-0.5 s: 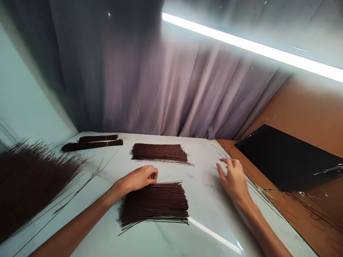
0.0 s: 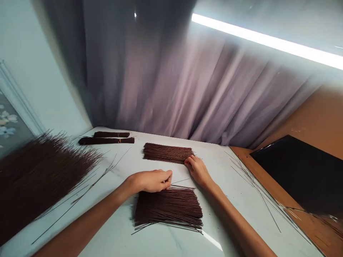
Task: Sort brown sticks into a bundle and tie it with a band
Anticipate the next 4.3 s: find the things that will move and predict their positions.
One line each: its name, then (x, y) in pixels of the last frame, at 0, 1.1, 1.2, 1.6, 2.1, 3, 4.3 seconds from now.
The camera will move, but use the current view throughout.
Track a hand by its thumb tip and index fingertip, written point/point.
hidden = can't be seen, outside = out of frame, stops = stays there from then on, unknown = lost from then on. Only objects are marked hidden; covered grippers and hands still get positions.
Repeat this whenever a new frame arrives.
thin brown stick: (170, 183) (165, 171) (168, 173) (176, 163) (175, 162) (175, 160) (185, 172)
left hand: (169, 185)/(167, 187) (174, 169)/(169, 173) (174, 172)/(168, 177) (177, 167)/(174, 171) (181, 162)/(177, 169) (182, 163)/(179, 171) (191, 178)/(185, 187)
right hand: (186, 162)/(185, 164) (198, 162)/(196, 164) (199, 164)/(197, 165) (194, 180)/(193, 183) (192, 182)/(191, 186) (193, 178)/(191, 183) (203, 180)/(197, 184)

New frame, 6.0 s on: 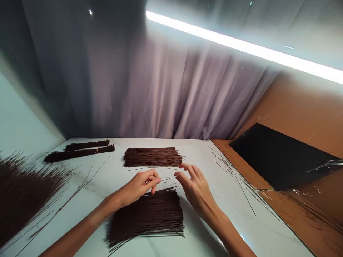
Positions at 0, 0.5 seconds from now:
thin brown stick: (156, 176) (172, 169)
right hand: (183, 177)/(177, 172) (193, 169)/(192, 176)

